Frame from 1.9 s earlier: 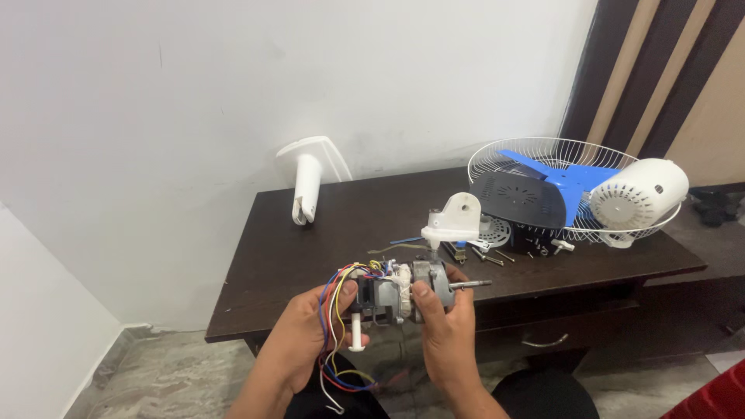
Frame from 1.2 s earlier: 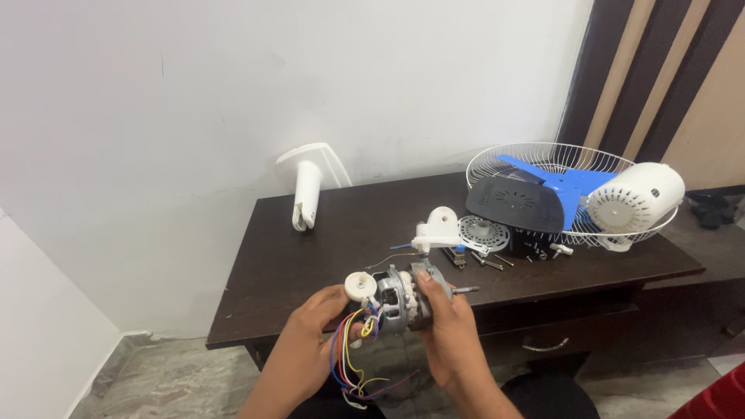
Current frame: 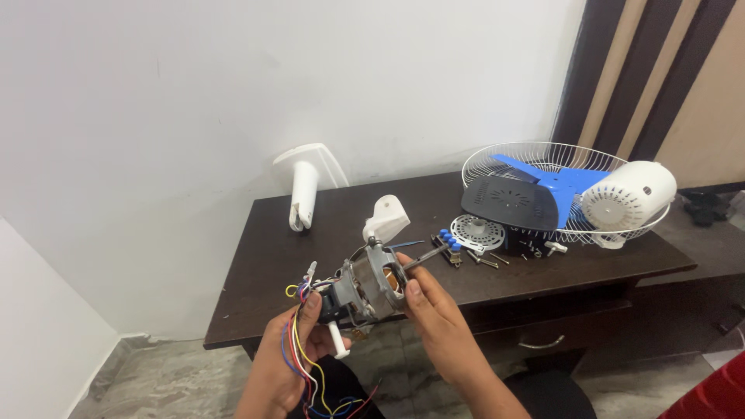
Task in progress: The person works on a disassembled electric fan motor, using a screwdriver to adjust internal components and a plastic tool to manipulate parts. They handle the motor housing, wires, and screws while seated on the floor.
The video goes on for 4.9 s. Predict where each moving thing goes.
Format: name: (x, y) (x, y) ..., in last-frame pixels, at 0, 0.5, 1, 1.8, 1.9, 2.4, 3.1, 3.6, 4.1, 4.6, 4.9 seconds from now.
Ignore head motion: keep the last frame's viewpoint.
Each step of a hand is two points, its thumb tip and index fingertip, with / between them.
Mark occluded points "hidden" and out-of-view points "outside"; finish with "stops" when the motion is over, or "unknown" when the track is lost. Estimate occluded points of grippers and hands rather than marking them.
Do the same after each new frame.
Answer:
fan motor with wires and white bracket: (365, 286) (370, 293) (371, 304) (390, 323) (397, 315) (409, 306) (415, 308) (419, 313) (439, 356) outside outside
left hand: (310, 296)/(339, 313) (312, 304)/(343, 312) (318, 313)/(346, 314) (346, 320)/(372, 340) (349, 322)/(376, 339) (358, 318)/(389, 333) (364, 322)/(390, 337) (366, 328)/(397, 342) (382, 388)/(345, 328) outside/(423, 400) outside
right hand: (410, 279)/(391, 259) (406, 303)/(398, 272) (399, 333)/(396, 276) (413, 354)/(408, 284) (405, 346)/(415, 280) (407, 324)/(432, 279) (414, 310)/(436, 282) (412, 320)/(437, 287) (426, 373)/(450, 317) outside/(448, 400) outside/(447, 416)

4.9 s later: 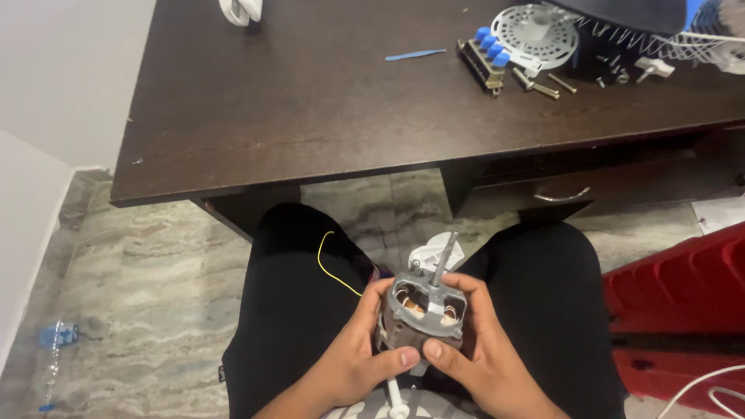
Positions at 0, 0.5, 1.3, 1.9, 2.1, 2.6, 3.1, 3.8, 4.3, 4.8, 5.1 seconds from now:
fan motor with wires and white bracket: (424, 317) (423, 325) (421, 339) (418, 339) (418, 334) (410, 329) (405, 333) (401, 345) (414, 367) (404, 355) (402, 355)
left hand: (417, 357)/(410, 287) (420, 372)/(411, 300) (418, 375)/(410, 293) (415, 376)/(410, 303) (413, 372)/(411, 304) (388, 330)/(406, 296) (368, 316)/(403, 296) (377, 353)/(407, 308) (394, 394)/(421, 329) (383, 369)/(406, 317) (378, 367)/(404, 318)
right hand: (428, 346)/(440, 281) (429, 376)/(432, 286) (447, 367)/(426, 296) (435, 374)/(424, 301) (434, 370)/(425, 302) (447, 333)/(424, 300) (440, 342)/(426, 309) (451, 318)/(455, 273) (457, 302)/(472, 261) (456, 334)/(450, 306) (436, 372)/(427, 336)

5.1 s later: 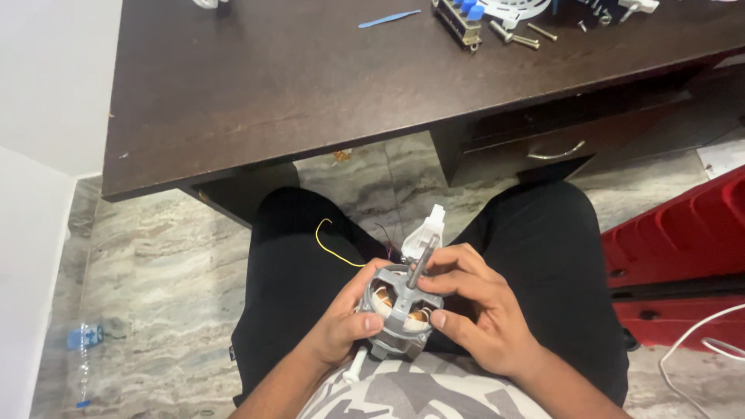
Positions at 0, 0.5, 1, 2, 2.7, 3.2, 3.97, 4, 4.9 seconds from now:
fan motor with wires and white bracket: (400, 310) (400, 316) (385, 328) (373, 230) (422, 248) (408, 248) (401, 254) stops
left hand: (376, 321)/(402, 277) (393, 338)/(405, 277) (344, 345)/(346, 309) (343, 219)/(372, 212) (425, 264)/(394, 221) (403, 260)/(402, 219) (423, 285)/(359, 205) stops
right hand: (433, 322)/(423, 290) (433, 328)/(424, 301) (422, 346)/(407, 323) (428, 243)/(404, 218) (449, 242)/(424, 226) (430, 264)/(416, 218) (437, 278)/(413, 215) (437, 277)/(413, 214) (466, 232)/(458, 179)

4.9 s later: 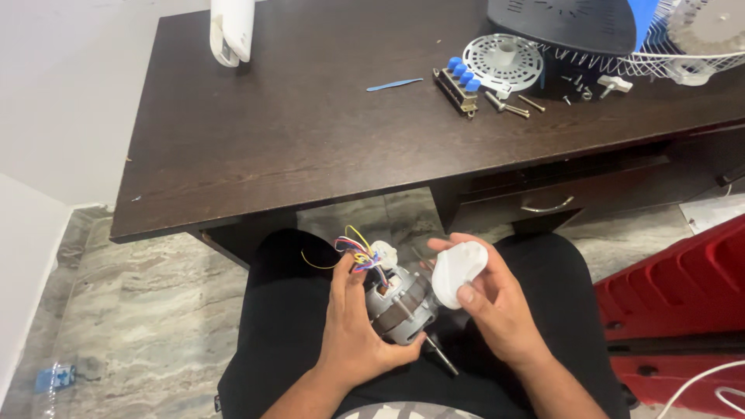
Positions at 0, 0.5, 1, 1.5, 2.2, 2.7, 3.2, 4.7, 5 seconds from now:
fan motor with wires and white bracket: (400, 305) (408, 315) (413, 318) (398, 306) (352, 127) (350, 76) (350, 71) (294, 39) (249, 38)
left hand: (419, 340)/(362, 257) (420, 348)/(379, 269) (423, 350)/(387, 271) (420, 337)/(364, 258) (325, 117)/(355, 121) (333, 70)/(354, 66) (329, 66)/(355, 59) (261, 26)/(308, 28) (183, 27)/outside
right hand: (461, 288)/(453, 234) (438, 290)/(445, 258) (443, 285)/(450, 263) (496, 265)/(467, 241) (364, 176)/(392, 99) (366, 110)/(383, 42) (363, 107)/(385, 30) (317, 165)/(330, 126) (283, 231)/(285, 186)

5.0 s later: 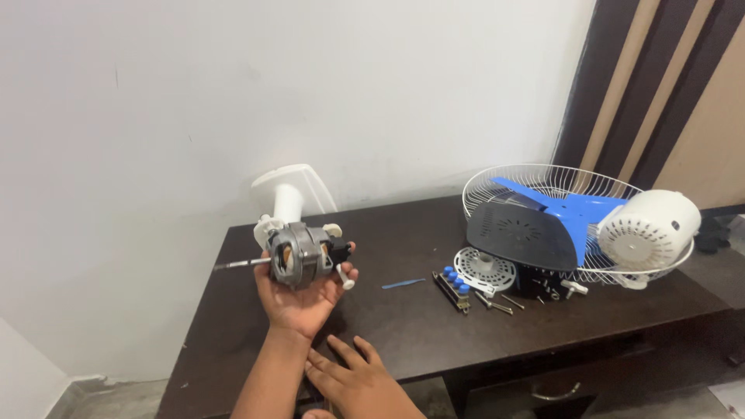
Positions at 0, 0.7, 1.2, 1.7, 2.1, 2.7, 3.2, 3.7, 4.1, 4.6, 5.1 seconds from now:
fan motor with wires and white bracket: (302, 255) (329, 292) (363, 316) (371, 318) (362, 300) (301, 261) (331, 268) (342, 282) (336, 285) (305, 287) (326, 269)
left hand: (259, 252)/(323, 230) (297, 294)/(350, 251) (337, 335)/(380, 258) (357, 334)/(384, 279) (349, 307)/(372, 265) (261, 255)/(322, 245) (339, 251)/(340, 256) (361, 307)/(335, 251) (337, 272)/(333, 275) (291, 261)/(314, 274) (306, 253)/(327, 259)
right hand: (305, 413)/(310, 365) (383, 319)/(378, 302) (395, 292)/(395, 271) (396, 292)/(396, 271) (402, 288)/(395, 272) (396, 297)/(386, 288) (402, 281)/(370, 289) (370, 260)/(339, 259) (372, 283)/(354, 282) (364, 285)/(364, 272) (364, 284)/(355, 273)

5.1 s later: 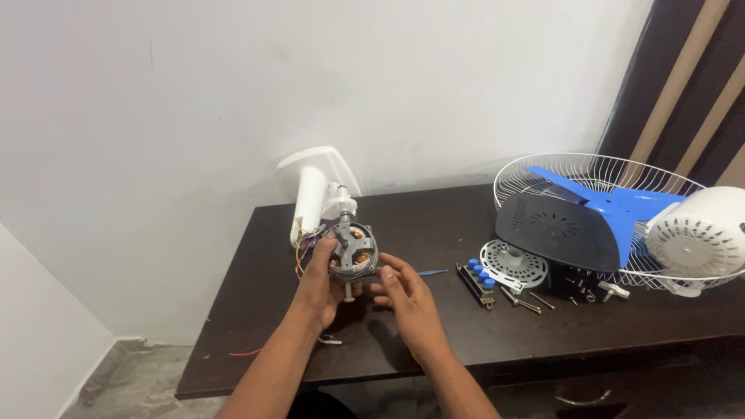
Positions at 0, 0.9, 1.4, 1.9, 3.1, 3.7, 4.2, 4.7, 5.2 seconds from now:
long thin metal screw: (541, 299) (541, 299) (541, 299) (541, 299) (544, 295) (542, 298) (542, 299) (559, 303) hidden
left hand: (331, 234)/(351, 242) (344, 246)/(361, 241) (332, 245)/(351, 236) (325, 237)/(354, 231) (324, 243)/(347, 233) (331, 245)/(351, 237) (328, 245)/(351, 238) (324, 241)/(347, 237) (333, 251)/(333, 231)
right hand: (387, 269)/(379, 257) (381, 274)/(381, 251) (513, 307)/(516, 302) (544, 309)/(555, 297) (552, 303)/(557, 304) (545, 304)/(556, 308) (550, 300)/(560, 307) (558, 307)/(565, 311) (367, 265)/(370, 257)

